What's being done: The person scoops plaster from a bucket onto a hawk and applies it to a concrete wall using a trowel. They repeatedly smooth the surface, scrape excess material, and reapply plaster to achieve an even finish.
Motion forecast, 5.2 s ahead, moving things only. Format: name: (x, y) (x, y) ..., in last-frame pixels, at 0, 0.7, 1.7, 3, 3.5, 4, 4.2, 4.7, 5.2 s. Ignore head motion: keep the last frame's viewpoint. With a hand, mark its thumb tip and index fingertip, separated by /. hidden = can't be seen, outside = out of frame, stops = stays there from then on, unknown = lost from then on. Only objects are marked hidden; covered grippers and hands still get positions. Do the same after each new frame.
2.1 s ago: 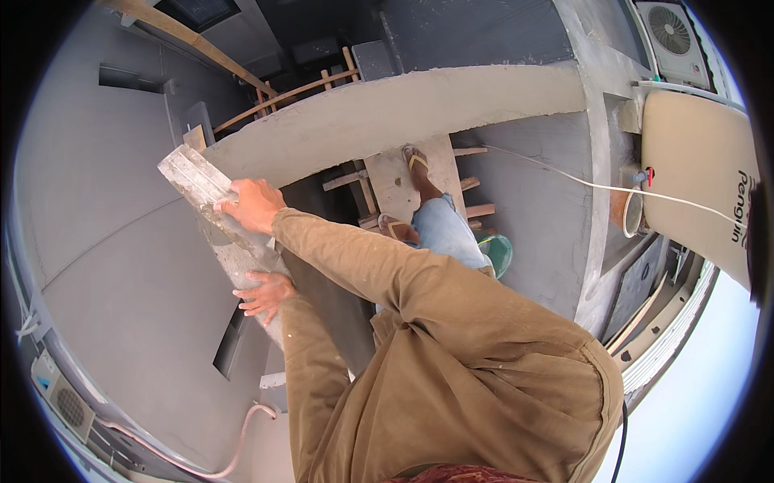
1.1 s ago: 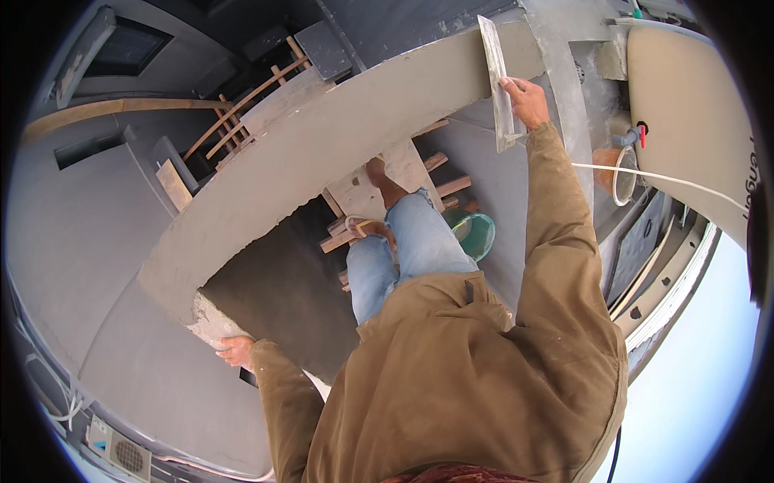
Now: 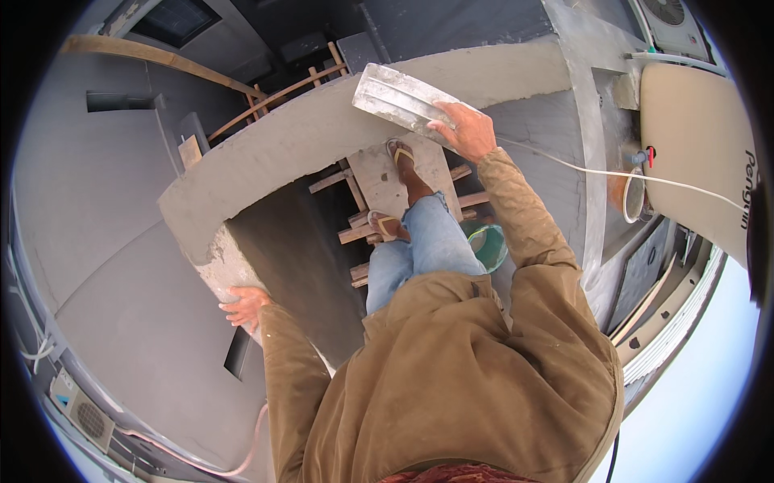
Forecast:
long rectangular plastering trowel: (420, 111) (424, 116) (380, 118) (495, 71) (412, 88) (232, 181) (194, 210) (220, 176) (248, 196)
right hand: (428, 127)/(435, 105) (437, 128)/(448, 115) (381, 121)/(398, 112) (497, 64)/(501, 72) (413, 87)/(422, 88) (226, 185)/(243, 168) (189, 217)/(204, 201) (227, 180)/(226, 153) (254, 193)/(255, 169)

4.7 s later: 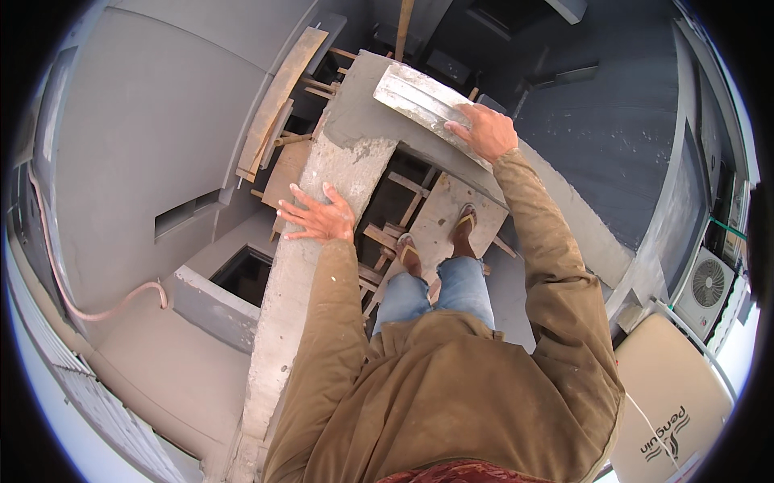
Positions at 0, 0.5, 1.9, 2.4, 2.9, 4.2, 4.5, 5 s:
long rectangular plastering trowel: (440, 114) (434, 148) (385, 107) (365, 127) hidden (517, 157) (425, 140) (572, 229)
right hand: (448, 125)/(460, 108) (447, 155)/(458, 141) (394, 117)/(410, 108) (378, 127)/(394, 113) unknown

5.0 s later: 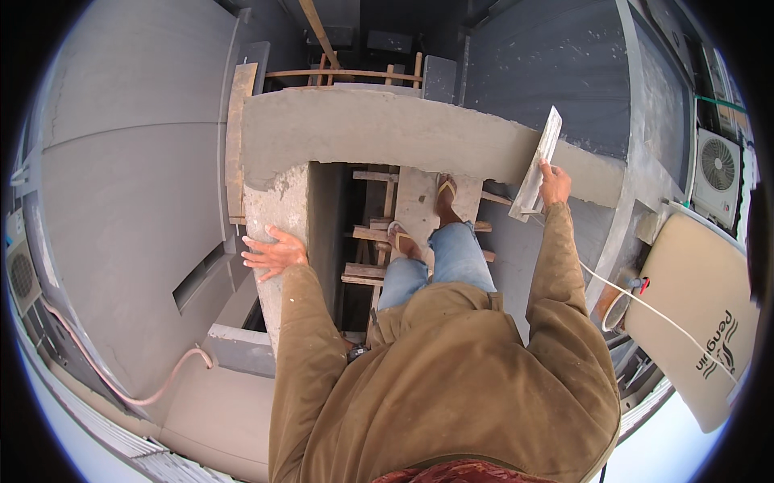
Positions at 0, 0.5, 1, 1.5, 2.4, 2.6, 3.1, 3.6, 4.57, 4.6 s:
long rectangular plastering trowel: (538, 164) (400, 135) (249, 154) (370, 95) (360, 77) (393, 80) (485, 101) (511, 109) (552, 194) (553, 193)
left hand: (268, 226)/(243, 240) (269, 225)/(245, 239) (270, 225)/(245, 239) (275, 224)/(248, 238) (274, 229)/(248, 242) (273, 228)/(247, 242) (270, 230)/(246, 243) (261, 230)/(239, 244) (300, 168)/(276, 166) (300, 168)/(277, 167)
right hand: (537, 159)/(540, 166) (397, 139)/(413, 138) (252, 163)/(270, 151) (368, 89)/(373, 82) (339, 68)/(356, 60) (378, 69)/(392, 66) (476, 91)/(482, 85) (523, 109)/(523, 112) (567, 199)/(549, 192) (565, 197)/(547, 192)

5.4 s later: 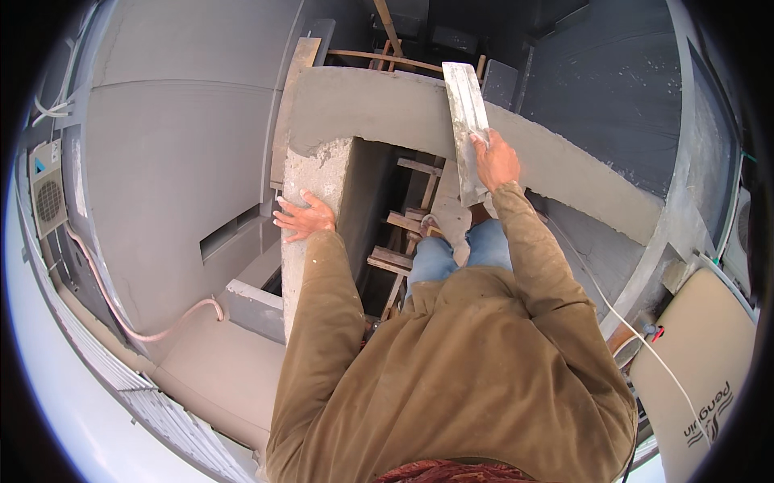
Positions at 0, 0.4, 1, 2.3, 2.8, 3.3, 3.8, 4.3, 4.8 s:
long rectangular plastering trowel: (468, 132) (316, 138) (375, 134) (320, 124) (454, 112) (570, 174) (405, 117) (273, 152) (607, 202)
right hand: (474, 136)/(488, 134) (327, 133)/(342, 127) (394, 136)/(401, 117) (326, 131)/(338, 119) (460, 121)/(475, 112) (573, 172)/(575, 176) (407, 122)/(422, 116) (289, 152)/(298, 141) (615, 207)/(605, 206)

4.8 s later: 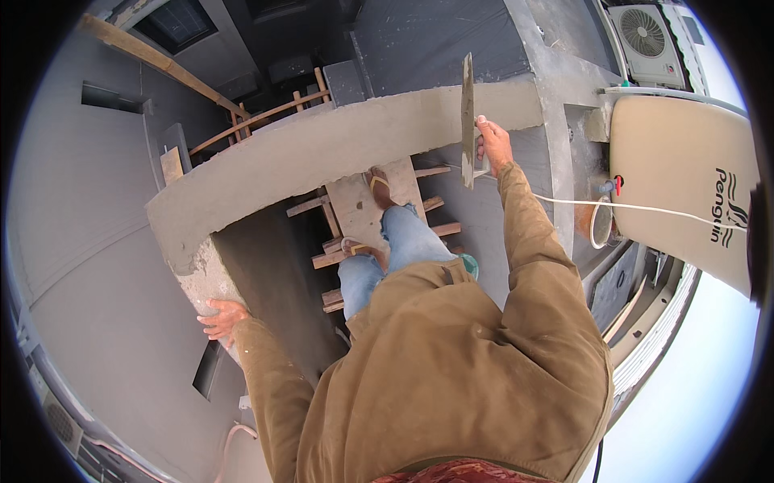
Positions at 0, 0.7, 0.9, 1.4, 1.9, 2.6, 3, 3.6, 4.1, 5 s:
long rectangular plastering trowel: (469, 121) (541, 122) (538, 122) (490, 122) (409, 123) (266, 171) (193, 222) (309, 171) (469, 159) (313, 171)
right hand: (478, 119)/(472, 125) (546, 116)/(549, 126) (540, 119)/(546, 125) (495, 118)/(504, 125) (412, 120)/(431, 122) (265, 169)/(287, 160) (189, 221)/(207, 210) (320, 163)/(311, 171) (485, 159)/(464, 155) (327, 178)/(322, 157)

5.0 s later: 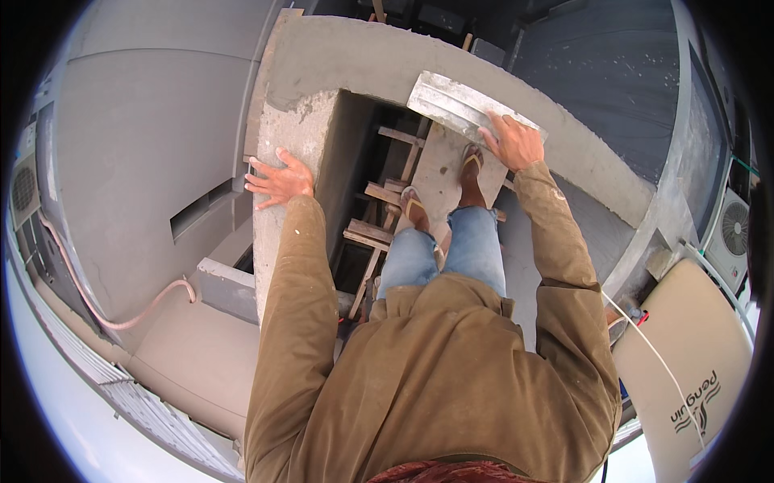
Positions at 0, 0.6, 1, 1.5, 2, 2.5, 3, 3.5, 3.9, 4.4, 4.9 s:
long rectangular plastering trowel: (475, 115) (464, 100) (556, 155) (498, 126) (301, 95) (461, 80) (366, 69) (564, 159) (594, 191) (452, 100) (315, 67)
right hand: (484, 130)/(491, 111) (467, 120)/(475, 107) (552, 161)/(556, 156) (501, 119)/(506, 126) (306, 102)/(325, 96) (445, 82)/(462, 81) (354, 84)/(361, 75) (560, 167)/(565, 159) (599, 186)/(594, 192) (451, 104)/(465, 106) (328, 78)/(337, 75)

